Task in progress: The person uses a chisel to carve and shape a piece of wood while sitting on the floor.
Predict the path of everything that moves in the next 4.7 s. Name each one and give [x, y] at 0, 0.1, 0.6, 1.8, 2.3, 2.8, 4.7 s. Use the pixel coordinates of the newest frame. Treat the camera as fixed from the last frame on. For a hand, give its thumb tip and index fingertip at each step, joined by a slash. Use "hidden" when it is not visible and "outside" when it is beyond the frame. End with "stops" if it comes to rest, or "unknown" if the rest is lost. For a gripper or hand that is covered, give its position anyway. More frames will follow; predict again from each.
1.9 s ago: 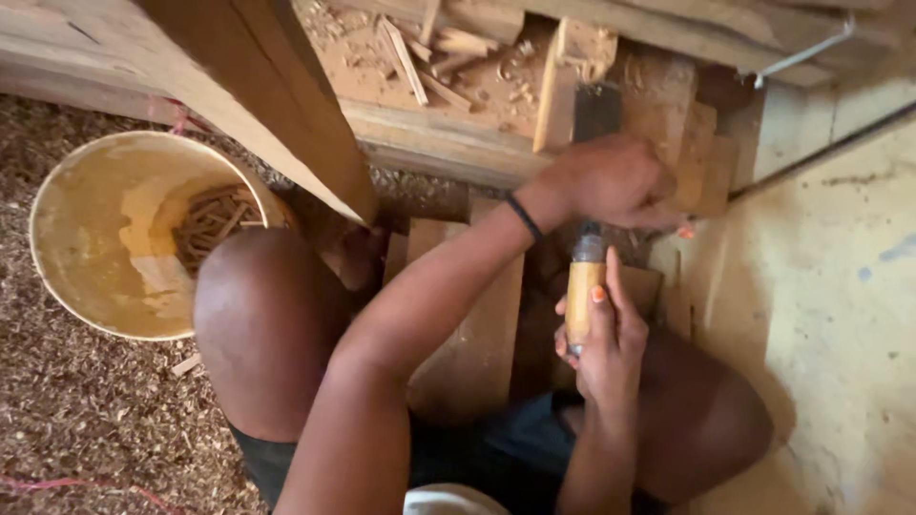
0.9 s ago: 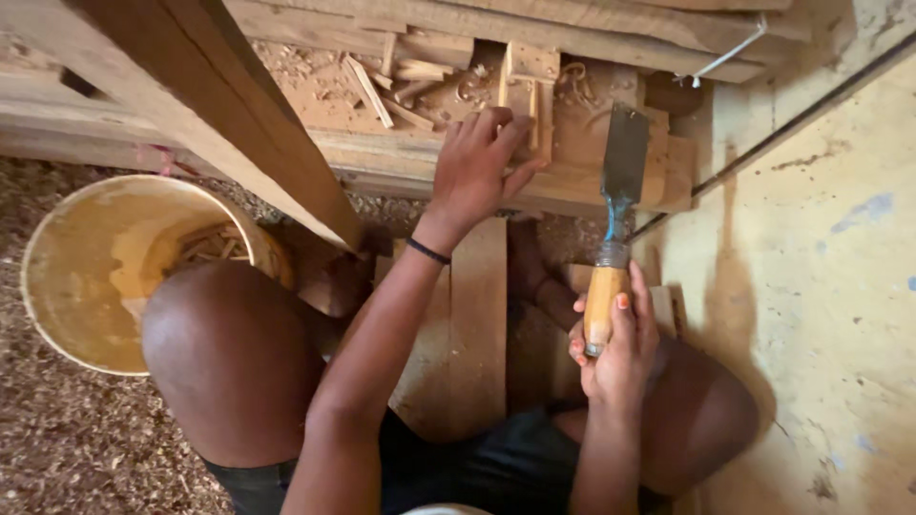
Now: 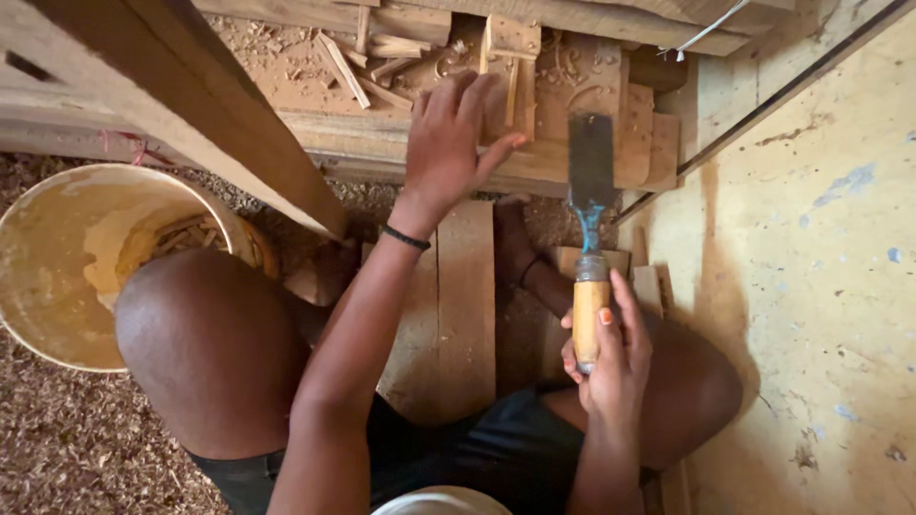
wide chisel with wooden handle: [591, 240] [583, 250] [566, 261] [550, 238] [552, 221] [555, 193] [578, 223]
left hand: [528, 137]/[494, 77] [565, 173]/[549, 104] [653, 272]/[625, 235] [627, 227]/[583, 220] [624, 202]/[590, 194] [622, 171]/[594, 165] outside
right hand: [605, 311]/[613, 271] [602, 318]/[606, 279] [594, 329]/[590, 287] [568, 305]/[571, 264] [567, 285]/[574, 245] [574, 253]/[578, 218] [578, 281]/[592, 253]

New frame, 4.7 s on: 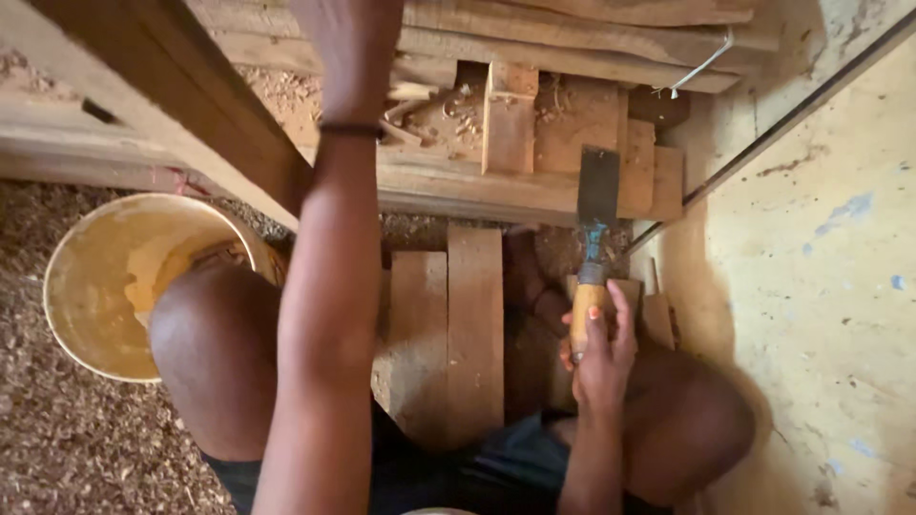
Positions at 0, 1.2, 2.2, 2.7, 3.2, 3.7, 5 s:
small thin wood strip: hidden hidden hidden hidden [508, 140] [501, 108] [495, 123]
left hand: outside [388, 72]/[357, 63] [406, 101]/[396, 82] [417, 87]/[406, 84] [495, 150]/[503, 135] [477, 111]/[477, 98] [512, 117]/[479, 113]
right hand: [594, 309]/[609, 282] [577, 306]/[599, 280] [569, 315]/[592, 288] [565, 315]/[592, 289] [562, 316]/[592, 289] [562, 312]/[593, 286] [552, 321]/[589, 293]

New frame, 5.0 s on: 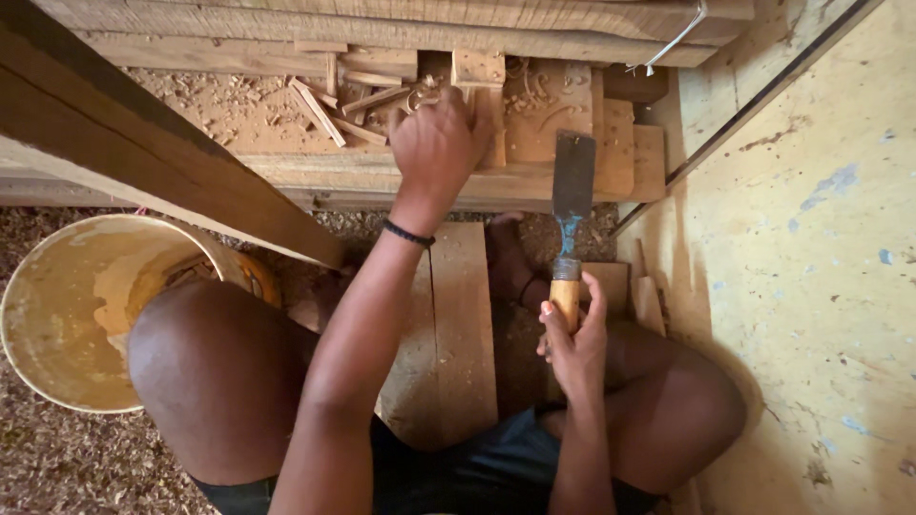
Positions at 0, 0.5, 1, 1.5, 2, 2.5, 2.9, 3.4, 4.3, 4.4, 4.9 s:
wide chisel with wooden handle: [568, 243] [571, 242] [579, 240] [581, 239] [574, 240] [567, 238] [570, 238] [592, 250] [556, 259] [555, 256] [559, 250]
small thin wood strip: [471, 106] [472, 110] [483, 108] [484, 106] [486, 111] [482, 101] stops
left hand: [488, 99]/[454, 97] [473, 150]/[452, 99] [483, 133]/[468, 112] [475, 117]/[472, 101] [482, 124]/[488, 111] [496, 105]/[463, 113] [499, 87]/[470, 94] [596, 215]/[582, 149] [627, 253]/[579, 244] [626, 251]/[578, 242] [628, 238]/[582, 234]
right hand: [544, 306]/[579, 275] [548, 302]/[582, 273] [557, 303]/[593, 271] [561, 304]/[598, 267] [547, 306]/[589, 267] [540, 305]/[585, 266] [544, 305]/[587, 266] [587, 312]/[607, 271] [589, 321]/[584, 281] stops

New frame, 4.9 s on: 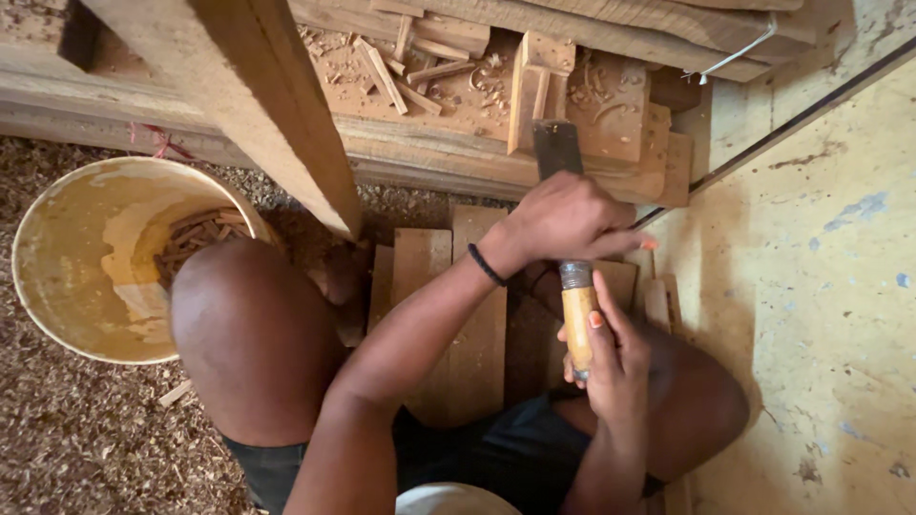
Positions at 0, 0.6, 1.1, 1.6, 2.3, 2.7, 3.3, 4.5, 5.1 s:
wide chisel with wooden handle: [572, 249] [559, 240] [556, 208] [544, 187] [590, 253] [585, 247] [584, 251] [576, 241] [552, 235]
left hand: [643, 244]/[597, 236] [632, 224]/[620, 217] [626, 185]/[604, 177] [618, 193]/[584, 171] [661, 258]/[608, 248] [657, 245]/[606, 240] [656, 250]/[603, 246] [644, 220]/[605, 223] [618, 217]/[584, 215]
right hand: [594, 314]/[595, 276] [567, 304]/[577, 264] [558, 270]/[570, 230] [533, 250]/[559, 211] [609, 322]/[615, 279] [608, 309]/[610, 267] [610, 315]/[610, 275] [591, 304]/[599, 263] [556, 296]/[569, 255]

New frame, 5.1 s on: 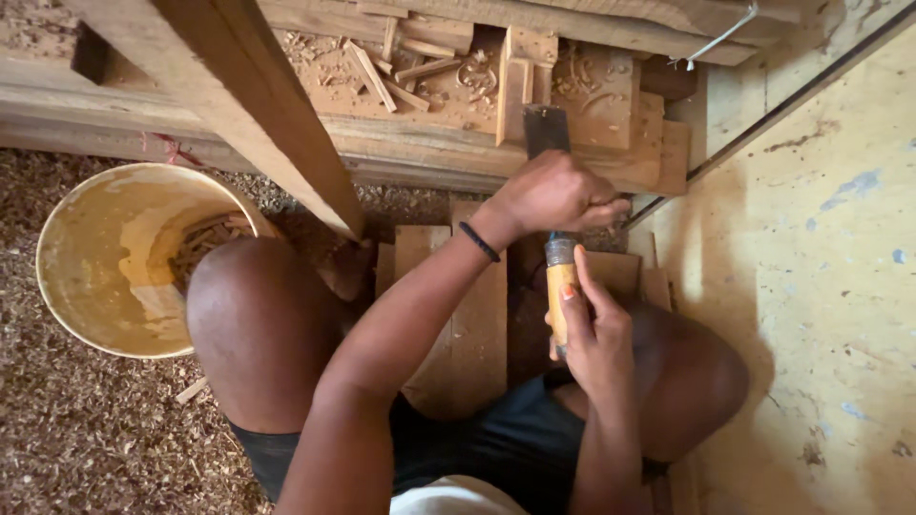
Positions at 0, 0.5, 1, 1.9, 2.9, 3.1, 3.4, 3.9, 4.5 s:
wide chisel with wooden handle: [557, 229] [546, 219] [544, 197] [573, 228] [545, 189] [545, 186] [562, 182] [600, 217] [583, 224]
left hand: [624, 208]/[589, 208] [611, 202]/[579, 201] [604, 183]/[597, 162] [643, 227]/[605, 215] [609, 172]/[595, 169] [610, 167]/[597, 161] [600, 165]/[601, 144] [518, 109]/[501, 66] [533, 126]/[529, 97]
right hand: [563, 290]/[576, 249] [548, 280]/[564, 239] [544, 253]/[559, 213] [589, 291]/[599, 253] [547, 252]/[564, 213] [544, 246]/[560, 208] [572, 242]/[582, 209] [588, 275]/[615, 247] [560, 284]/[596, 251]

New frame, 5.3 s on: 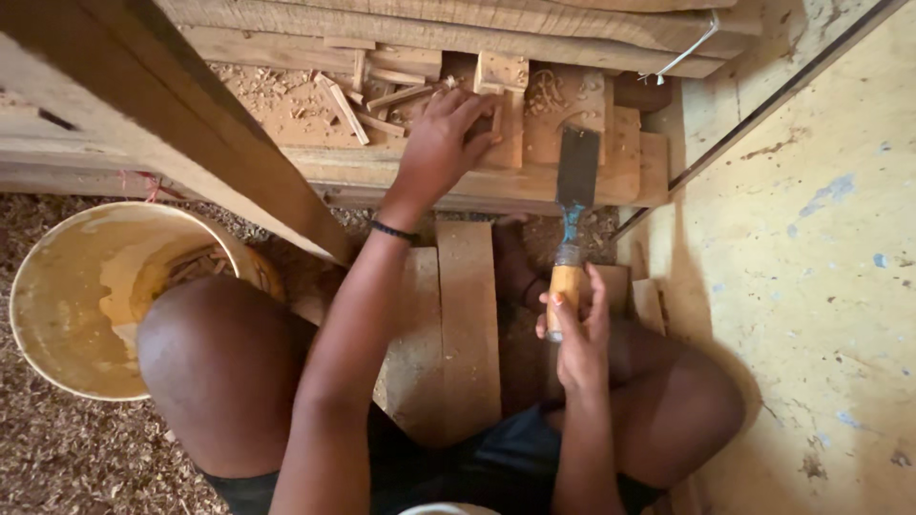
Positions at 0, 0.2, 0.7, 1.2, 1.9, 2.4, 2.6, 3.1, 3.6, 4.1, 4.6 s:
wide chisel with wooden handle: [570, 233] [574, 232] [586, 261] [556, 259] [558, 256] [544, 243] [545, 237] [552, 210] [574, 225] [565, 257] [566, 254]
left hand: [496, 137]/[494, 99] [501, 136]/[492, 93] [591, 204]/[583, 125] [635, 266]/[587, 250] [636, 253]/[583, 243] [625, 237]/[572, 230] [627, 233]/[576, 223] [630, 201]/[585, 188] [667, 219]/[622, 203] [644, 249]/[600, 244] [646, 239]/[600, 239]
right hand: [557, 295]/[584, 263] [569, 300]/[596, 268] [597, 332]/[611, 293] [585, 326]/[582, 288] [589, 321]/[585, 285] [560, 311]/[566, 272] [557, 305]/[566, 265] [562, 272]/[571, 235] [602, 296]/[590, 253] [594, 327]/[597, 285] [598, 322]/[598, 282]

